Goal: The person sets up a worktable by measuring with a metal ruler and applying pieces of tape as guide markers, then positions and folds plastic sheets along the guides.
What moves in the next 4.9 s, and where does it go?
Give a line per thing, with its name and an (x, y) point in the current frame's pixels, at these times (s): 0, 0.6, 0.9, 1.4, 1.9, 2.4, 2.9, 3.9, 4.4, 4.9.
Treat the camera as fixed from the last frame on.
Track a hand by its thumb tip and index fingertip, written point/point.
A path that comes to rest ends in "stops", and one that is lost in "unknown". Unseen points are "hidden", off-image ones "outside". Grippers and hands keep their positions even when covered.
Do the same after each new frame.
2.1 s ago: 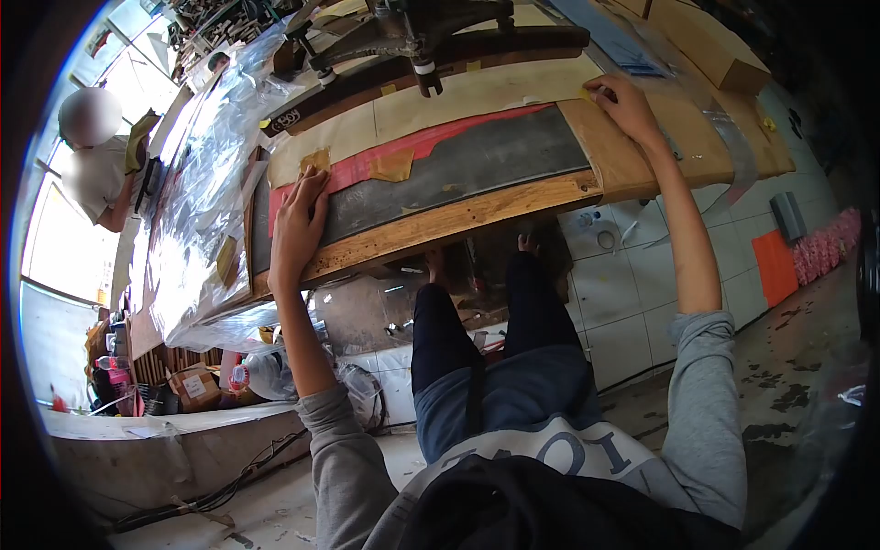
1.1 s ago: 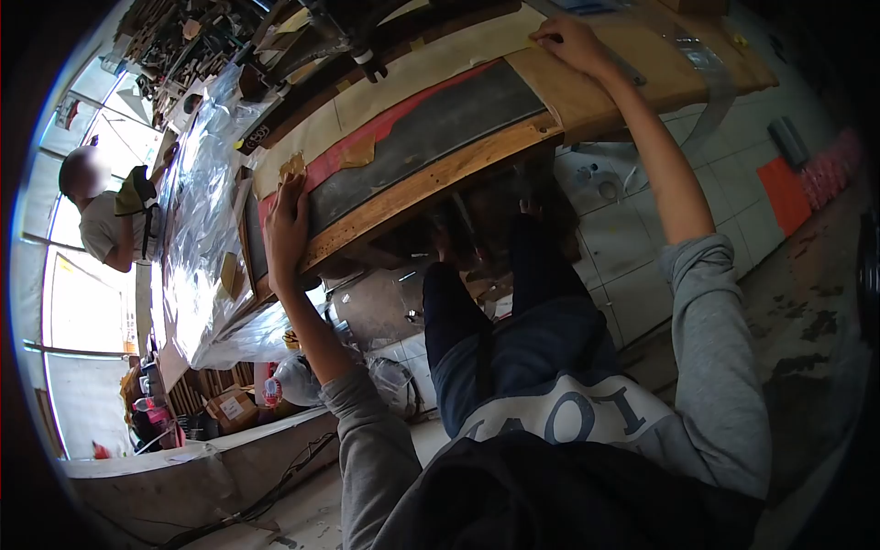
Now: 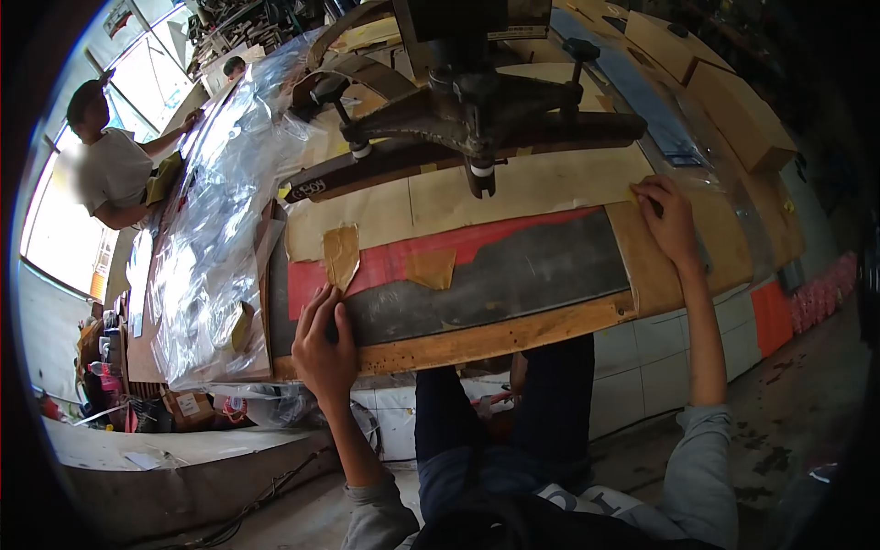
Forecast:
left hand: (337, 306)/(334, 290) (334, 304)/(333, 288) (335, 305)/(334, 289) (334, 304)/(334, 288) (342, 305)/(335, 279) (343, 304)/(324, 272) (340, 312)/(321, 295) (304, 312)/(301, 306) (284, 312)/(287, 300) (329, 305)/(332, 289)

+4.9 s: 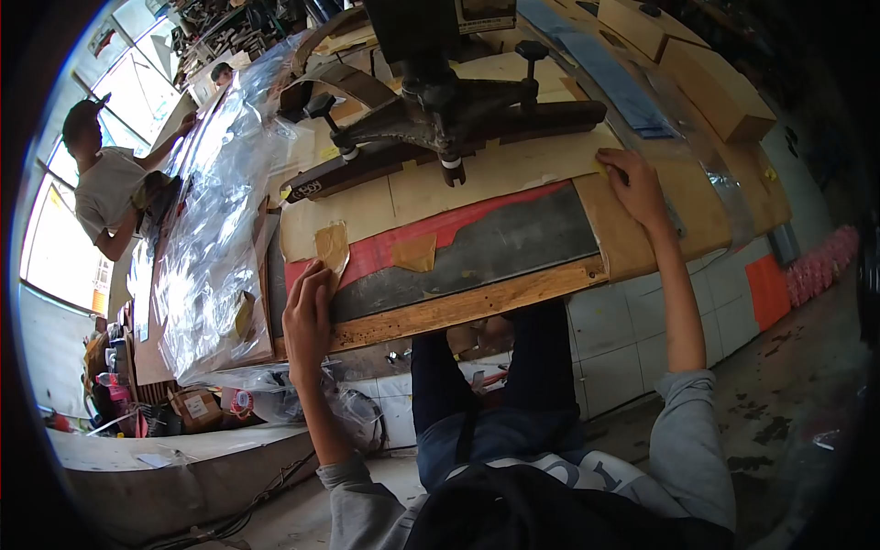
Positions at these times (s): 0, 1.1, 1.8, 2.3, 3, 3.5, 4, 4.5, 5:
long metal ruler: (626, 135) (626, 135) (626, 135) (626, 135) (626, 135) (625, 133) (655, 161) (726, 342) (567, 279)
right hand: (613, 168)/(603, 156) (610, 164)/(602, 154) (611, 171)/(602, 159) (613, 170)/(604, 159) (636, 163)/(644, 154) (628, 138)/(635, 132) (663, 177)/(663, 178) (701, 381)/(688, 374) (625, 445)/(613, 448)

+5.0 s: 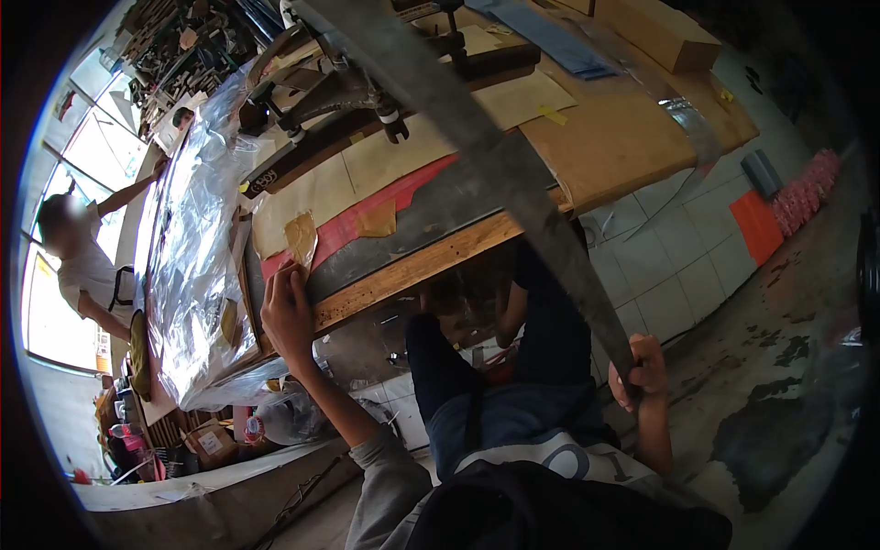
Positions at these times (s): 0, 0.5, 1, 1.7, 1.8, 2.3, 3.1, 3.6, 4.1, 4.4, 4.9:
long metal ruler: (516, 192) (531, 223) (507, 240) (487, 211) (483, 205) (475, 189) (478, 193) (474, 214) (596, 209) (629, 104) (545, 62)
right hand: (634, 374)/(622, 382) (595, 349)/(586, 356) (568, 345)/(552, 311) (543, 313)/(532, 269) (545, 312)/(533, 268) (545, 309)/(539, 270) (547, 309)/(541, 268) (551, 317)/(547, 269) (635, 312)/(641, 260) (630, 123)/(633, 83) (563, 70)/(551, 52)

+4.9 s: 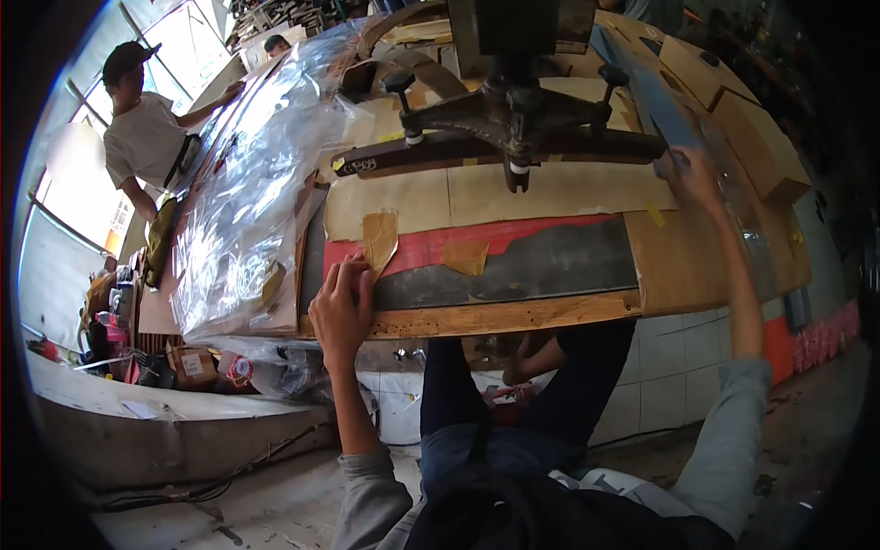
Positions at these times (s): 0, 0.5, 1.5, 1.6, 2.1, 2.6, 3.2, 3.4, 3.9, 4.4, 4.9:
long metal ruler: (663, 154) (640, 121) stops
left hand: (365, 276)/(360, 269) (364, 283)/(355, 257) (445, 269)/(449, 255) (448, 265)/(446, 256) (441, 240)/(437, 232) (463, 300)/(452, 271) (487, 340)/(467, 278) (475, 338)/(464, 282) (460, 330)/(458, 293) (410, 447)/(406, 438) (449, 327)/(438, 312)
right hand: (674, 166)/(670, 145) (567, 256)/(562, 240) (496, 282)/(480, 257) (496, 280)/(484, 251) (493, 274)/(488, 239) (495, 278)/(478, 256) (490, 286)/(473, 264) (489, 287)/(469, 265) (504, 306)/(485, 289) (618, 456)/(613, 458) (580, 87)/(560, 77)

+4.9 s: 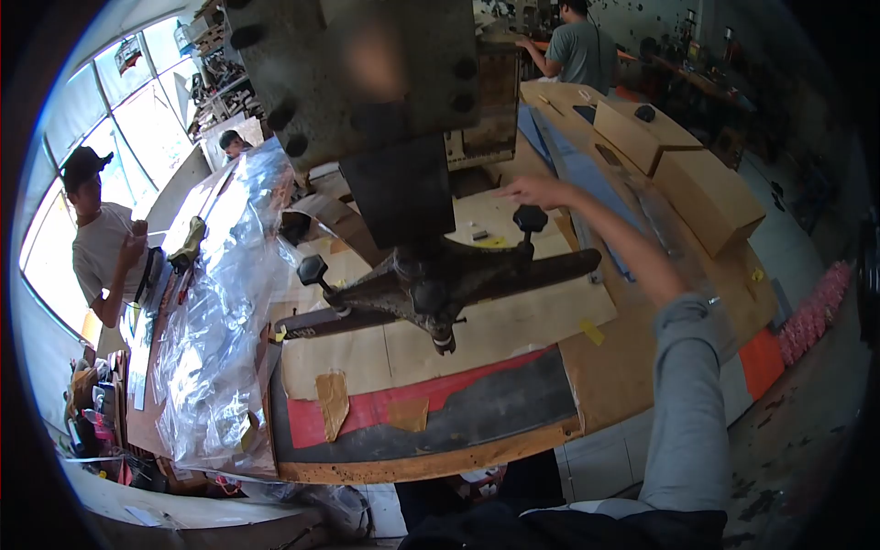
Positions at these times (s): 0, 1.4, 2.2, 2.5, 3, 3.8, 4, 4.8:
left hand: (406, 465)/(396, 452) (390, 484)/(382, 474) outside/(406, 540) (417, 544)/(433, 531) (266, 429)/(263, 419) (277, 427)/(275, 427) stops
right hand: (509, 201)/(488, 193) (481, 204)/(453, 205) (628, 243)/(610, 228) (685, 330)/(683, 320) (607, 344)/(608, 330) (590, 343)/(589, 319) (590, 342)/(591, 317) (595, 336)/(595, 320)

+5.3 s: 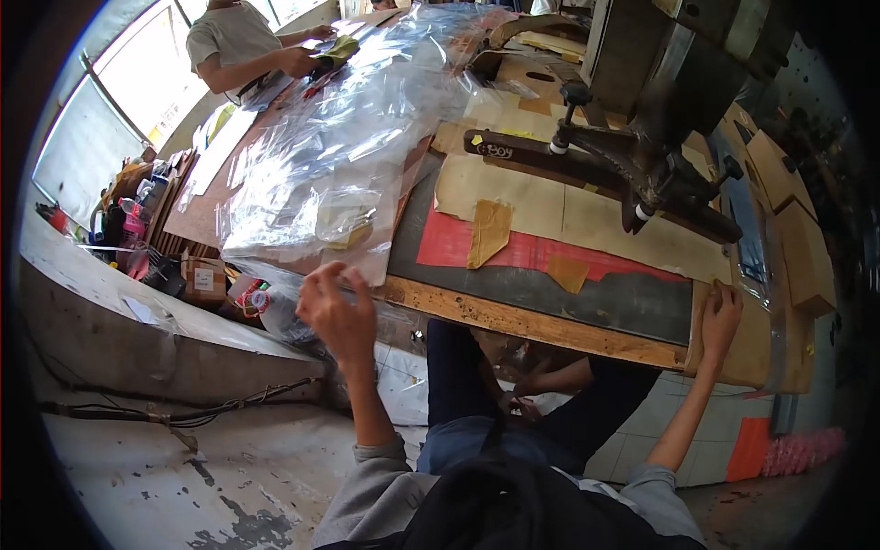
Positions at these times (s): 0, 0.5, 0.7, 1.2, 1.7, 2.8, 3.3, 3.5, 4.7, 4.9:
yellow tape roll: (345, 227) (345, 227) (345, 227) (347, 230) (516, 344) (498, 267) (569, 302) (565, 303) (555, 341) (464, 325)
clear plastic sheets: (344, 137) (344, 137) (344, 137) (345, 136) (375, 127) stops
left hand: (347, 272)/(338, 269) (363, 265)/(316, 229) (370, 240)/(344, 206) (330, 201)/(327, 203) (532, 375)/(527, 350) (545, 292)/(525, 295) (597, 348)/(578, 333) (597, 345)/(579, 336) (585, 371)/(582, 353) (507, 359)/(507, 345)
right hand: (716, 294)/(719, 281) (715, 294)/(719, 281) (715, 300)/(715, 288) (373, 228)/(361, 218) (557, 370)/(551, 346) (617, 367)/(627, 351) (611, 325)/(630, 300) (609, 322)/(625, 307) (599, 370)/(610, 367) (733, 372)/(725, 363)

